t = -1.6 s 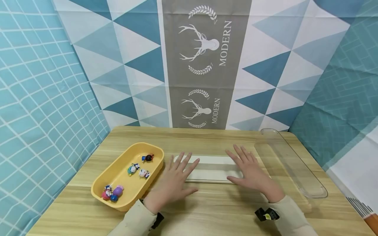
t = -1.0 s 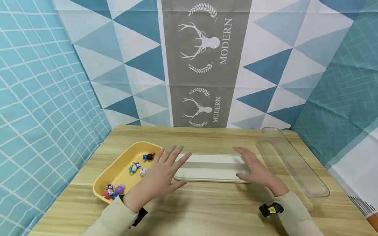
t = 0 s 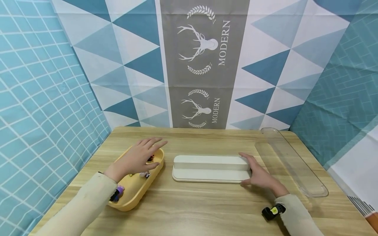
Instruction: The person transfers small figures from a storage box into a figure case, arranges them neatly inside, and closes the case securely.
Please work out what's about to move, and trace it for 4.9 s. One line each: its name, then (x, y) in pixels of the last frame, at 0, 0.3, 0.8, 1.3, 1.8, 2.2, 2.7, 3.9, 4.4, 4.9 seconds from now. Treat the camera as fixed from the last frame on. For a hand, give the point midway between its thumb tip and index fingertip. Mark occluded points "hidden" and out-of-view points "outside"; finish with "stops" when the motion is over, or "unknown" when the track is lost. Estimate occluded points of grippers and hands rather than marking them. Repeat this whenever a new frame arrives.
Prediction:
small figure with red and black hat: (151, 158) (151, 158) (151, 158) (151, 158) (150, 158) (149, 157) (145, 150) (162, 131) (174, 134) (190, 141)
left hand: (159, 153) (154, 153) (147, 153) (145, 157) (146, 160) (145, 160) (144, 152) (159, 128) (171, 132) (187, 141)

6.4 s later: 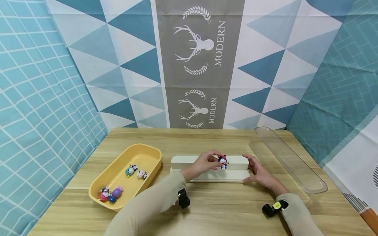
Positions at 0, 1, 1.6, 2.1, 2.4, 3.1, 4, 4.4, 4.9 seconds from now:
small figure with red and black hat: (223, 162) (232, 171) stops
left hand: (221, 163) (231, 172) (232, 172) (232, 171) (232, 170) (226, 168) (206, 163) (198, 164) (182, 163)

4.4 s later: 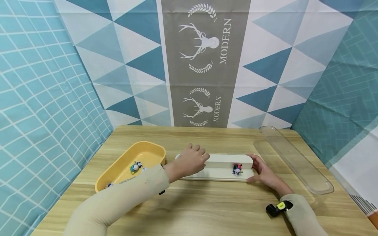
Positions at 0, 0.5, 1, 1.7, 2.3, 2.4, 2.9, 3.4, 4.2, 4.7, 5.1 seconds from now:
small white cow figure: (145, 169) (145, 169) (145, 169) (145, 169) (145, 169) (145, 169) (147, 171) (150, 167) (151, 154) (156, 140) (161, 134)
left hand: (202, 162) (186, 161) (170, 157) (149, 150) (147, 162) (147, 163) (144, 173) (143, 169) (148, 155) (151, 140) (156, 132)

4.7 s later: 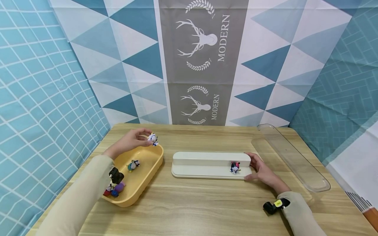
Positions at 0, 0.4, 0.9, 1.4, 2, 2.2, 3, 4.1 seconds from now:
small white cow figure: (153, 139) (158, 133) (167, 129) (179, 132) (192, 138) (198, 142) (213, 160) (218, 171)
left hand: (148, 139) (153, 131) (163, 126) (177, 129) (191, 136) (196, 140) (212, 158) (218, 171)

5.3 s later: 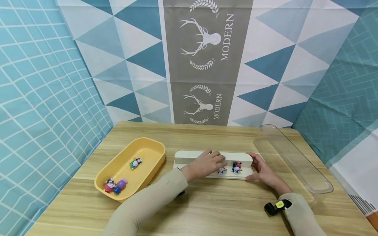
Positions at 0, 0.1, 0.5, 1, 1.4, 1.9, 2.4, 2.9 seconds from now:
left hand: (221, 168) (221, 167) (220, 164) (221, 168) (215, 168) (206, 168) (197, 168) (188, 166)

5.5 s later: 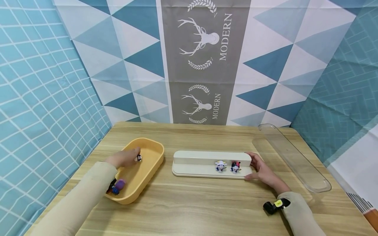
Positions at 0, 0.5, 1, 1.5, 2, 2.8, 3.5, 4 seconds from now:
small figure with teal and yellow hat: (138, 158) (139, 145) (151, 134) (164, 132) (175, 135) (186, 138) (196, 145) (201, 151)
left hand: (133, 160) (139, 148) (149, 135) (160, 134) (172, 134) (184, 136) (195, 143) (199, 150)

